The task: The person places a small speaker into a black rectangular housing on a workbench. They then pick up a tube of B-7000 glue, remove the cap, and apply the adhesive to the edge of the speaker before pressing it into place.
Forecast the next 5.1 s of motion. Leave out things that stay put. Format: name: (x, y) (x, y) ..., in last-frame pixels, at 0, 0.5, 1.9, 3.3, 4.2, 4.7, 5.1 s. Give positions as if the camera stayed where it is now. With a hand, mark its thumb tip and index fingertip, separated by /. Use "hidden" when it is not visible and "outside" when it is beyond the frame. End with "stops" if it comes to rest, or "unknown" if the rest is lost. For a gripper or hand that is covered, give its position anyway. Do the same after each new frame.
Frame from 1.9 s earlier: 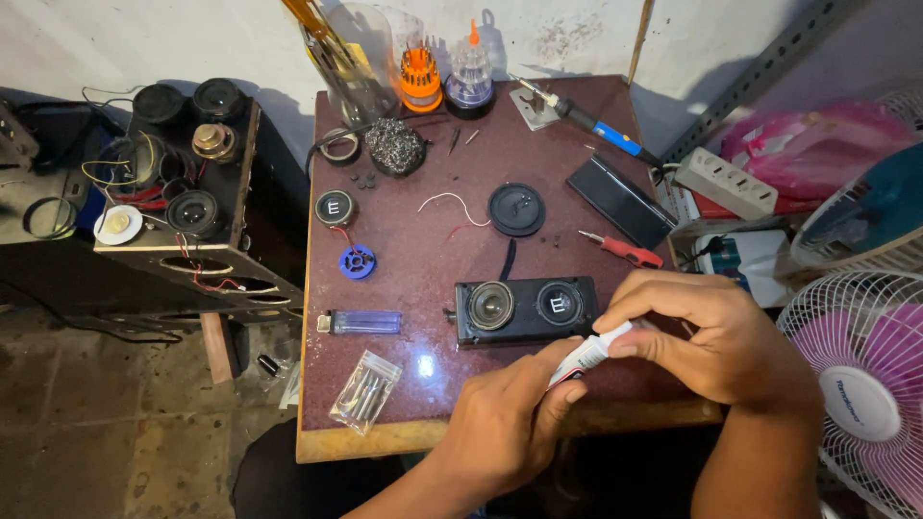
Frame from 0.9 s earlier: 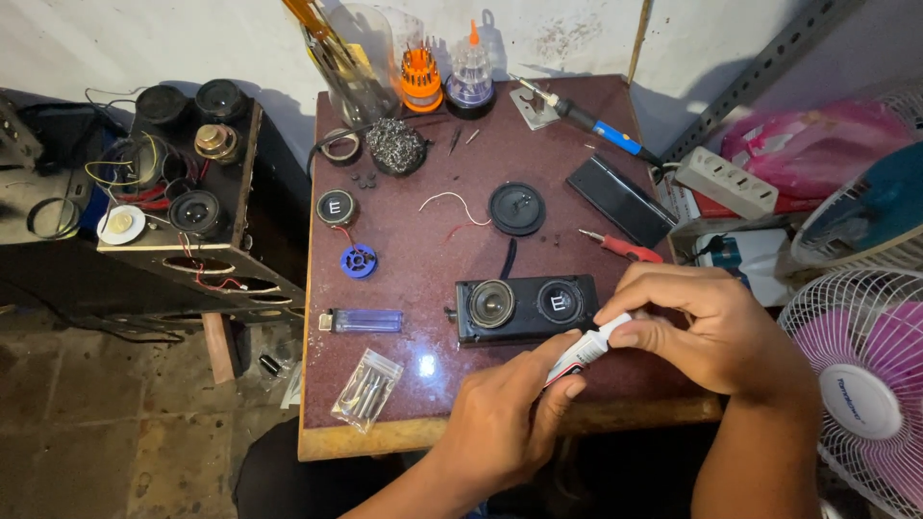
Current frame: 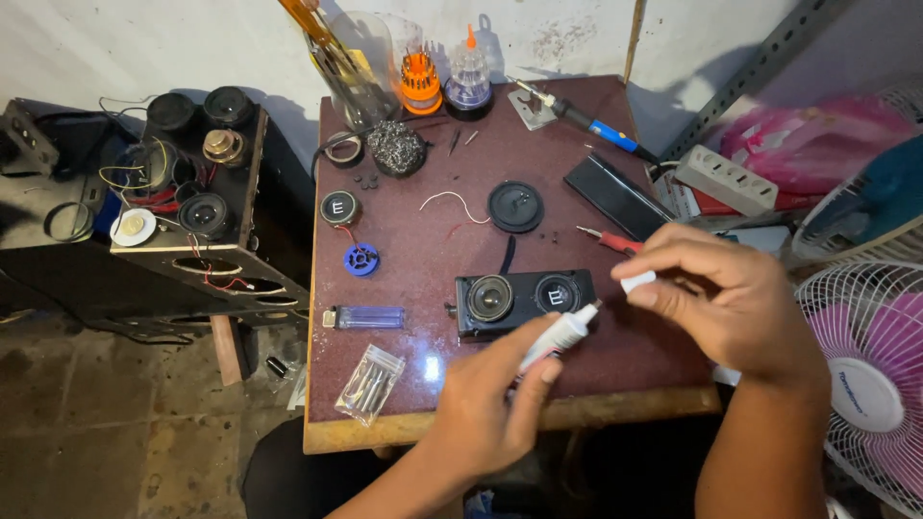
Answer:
B-7000 glue tube: (552, 342) (429, 268) (532, 342) (489, 355) (462, 320) (471, 318) (473, 319)
small white glue cap: (637, 281) (629, 292) hidden (618, 299) stops
left hand: (551, 368)/(555, 319) (420, 290)/(433, 254) (539, 364)/(552, 331) (517, 361)/(531, 329) (477, 317)/(484, 302) (484, 320)/(488, 303) (483, 324)/(490, 303)
right hand: (629, 294)/(617, 274) (631, 300)/(630, 300) (596, 311)/(587, 306) (665, 289)/(663, 297) (655, 329)/(654, 323) stops

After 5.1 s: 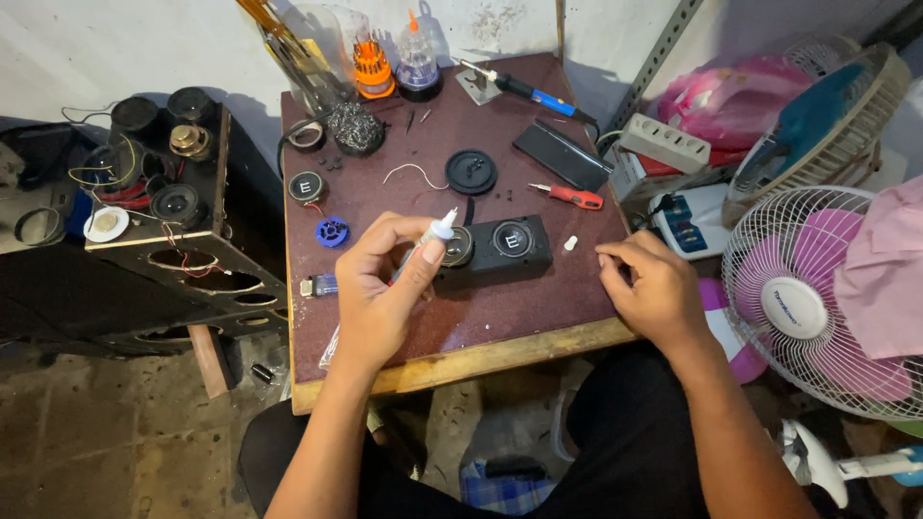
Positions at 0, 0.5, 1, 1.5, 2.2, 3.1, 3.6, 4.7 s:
B-7000 glue tube: (430, 244) (488, 274) (471, 242) (531, 219) (539, 214) (537, 194) (522, 179) (493, 231)
left hand: (438, 244)/(443, 230) (498, 269)/(483, 241) (485, 252)/(462, 228) (444, 277)/(440, 215) (449, 274)/(462, 216) (442, 262)/(446, 190) (437, 254)/(441, 184) (437, 243)/(436, 175)
right hand: (603, 260)/(599, 253) (526, 290)/(524, 256) (478, 277)/(473, 253) (527, 243)/(528, 214) (540, 237)/(541, 209) (553, 190)/(540, 178) (528, 169)/(519, 164) (497, 235)/(494, 220)

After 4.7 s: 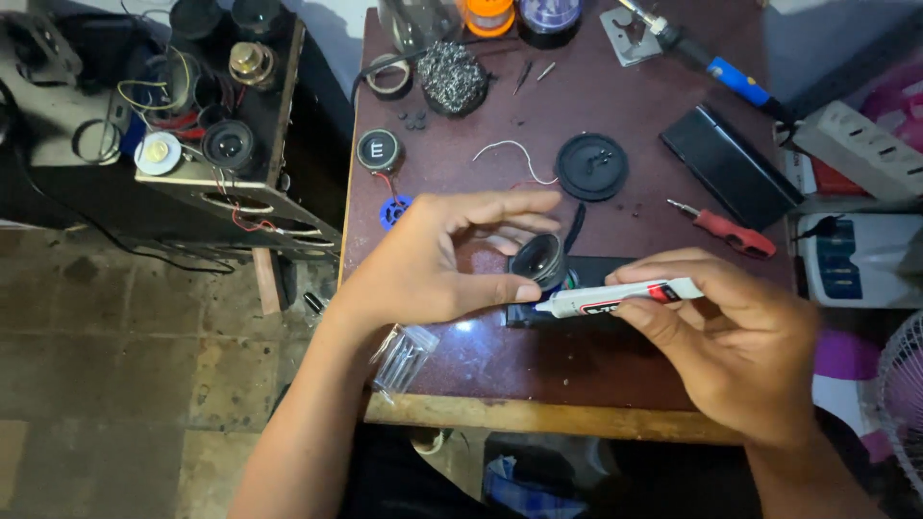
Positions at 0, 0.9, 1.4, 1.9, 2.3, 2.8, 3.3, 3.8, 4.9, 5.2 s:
B-7000 glue tube: (620, 297) (611, 300) (608, 298) (605, 286) (604, 288) (604, 289) (607, 292) (608, 291) (611, 289) (616, 284)
left hand: (537, 298)/(557, 198) (535, 291)/(554, 189) (533, 292)/(554, 187) (532, 294)/(553, 185) (534, 294)/(550, 184) (537, 295)/(556, 180) stops
right hand: (626, 305)/(627, 281) (611, 310)/(607, 285) (611, 306)/(607, 282) (611, 287)/(604, 267) (610, 288)/(606, 271) (609, 290)/(605, 270) (610, 291)/(606, 271) (612, 289)/(607, 273) (613, 290)/(611, 270) (617, 283)/(608, 268)

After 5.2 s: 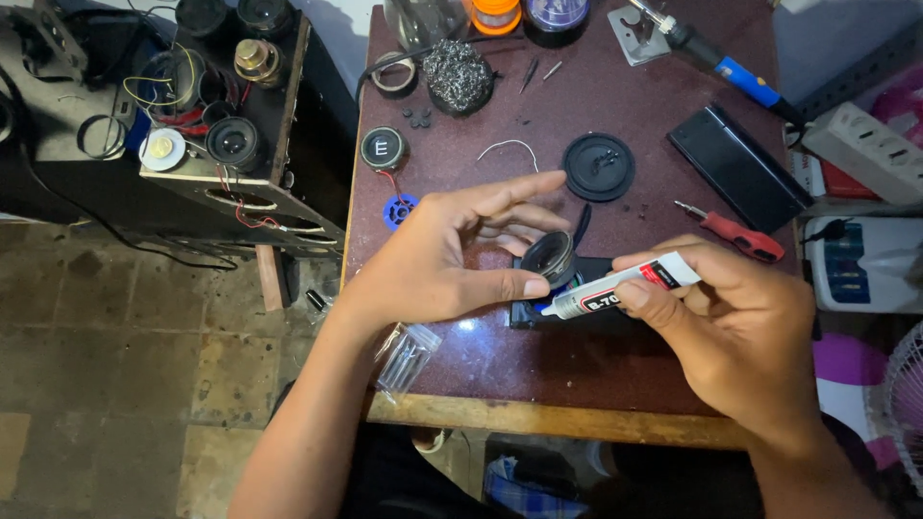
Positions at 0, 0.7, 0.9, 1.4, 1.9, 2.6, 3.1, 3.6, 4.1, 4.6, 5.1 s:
B-7000 glue tube: (622, 285) (607, 264) (609, 262) (607, 256) (602, 247) (598, 242) (598, 244) (602, 234) (598, 237) (591, 258) (582, 289)
left hand: (545, 296)/(561, 177) (536, 295)/(547, 160) (534, 297)/(543, 157) (535, 297)/(538, 151) (532, 296)/(527, 138) (529, 296)/(522, 135) (527, 296)/(520, 133) (527, 296)/(517, 132) (527, 296)/(517, 131) (528, 296)/(511, 126) (526, 294)/(509, 126)
right hand: (623, 285)/(614, 269) (608, 253)/(597, 250) (607, 250)/(594, 249) (605, 242)/(593, 241) (598, 235)/(585, 232) (586, 231)/(609, 252) (586, 235)/(621, 251) (589, 226)/(608, 237) (585, 232)/(602, 236) (580, 261)/(569, 241) (569, 306)/(564, 280)

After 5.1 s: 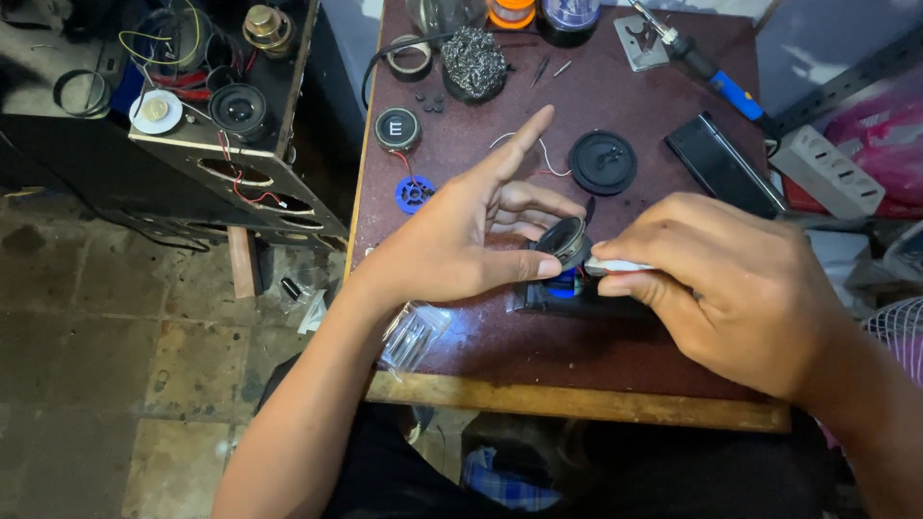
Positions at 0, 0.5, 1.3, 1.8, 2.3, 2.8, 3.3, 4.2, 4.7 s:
B-7000 glue tube: (617, 265) (630, 282) (637, 285) (635, 279) (652, 273) (757, 268) (753, 224) (603, 207) (601, 212)
small round speaker with metal rim: (564, 242) (564, 243) (565, 243) (564, 243) (565, 243) (570, 246) (588, 276) (612, 296) (613, 298)
left hand: (558, 270)/(548, 110) (560, 275)/(551, 111) (561, 273)/(548, 110) (561, 271)/(548, 111) (560, 270)/(547, 110) (577, 283)/(563, 106) (582, 318)/(620, 156) (573, 313)/(645, 218) (575, 323)/(642, 222)
right hand: (604, 281)/(601, 256) (628, 279)/(622, 273) (635, 293)/(634, 276) (628, 284)/(631, 268) (652, 282)/(659, 259) (778, 268)/(779, 246) (780, 223)/(774, 203) (597, 199)/(590, 204) (590, 209)/(589, 219)

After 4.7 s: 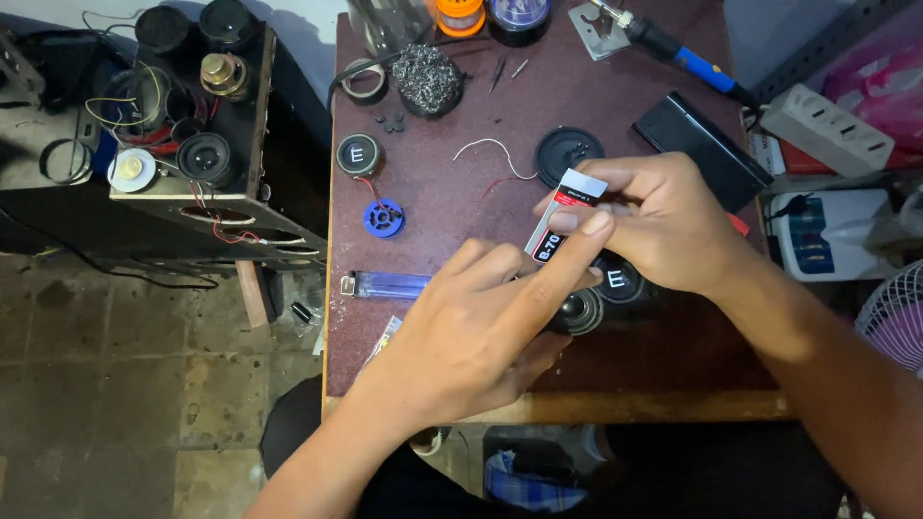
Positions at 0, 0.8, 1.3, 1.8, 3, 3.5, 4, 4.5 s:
B-7000 glue tube: (562, 218) (567, 223) (570, 223) (583, 233) (606, 231) (603, 242) stops
left hand: (550, 334)/(588, 233) (550, 335)/(590, 229) (542, 334)/(586, 227) (543, 330)/(580, 227) (554, 330)/(578, 219) (545, 330)/(582, 217) (549, 327)/(580, 217) (542, 327)/(573, 219)
right hand: (550, 216)/(552, 226) (568, 206)/(549, 211) (579, 217)/(563, 207) (593, 234)/(593, 218) (594, 243)/(597, 225) stops

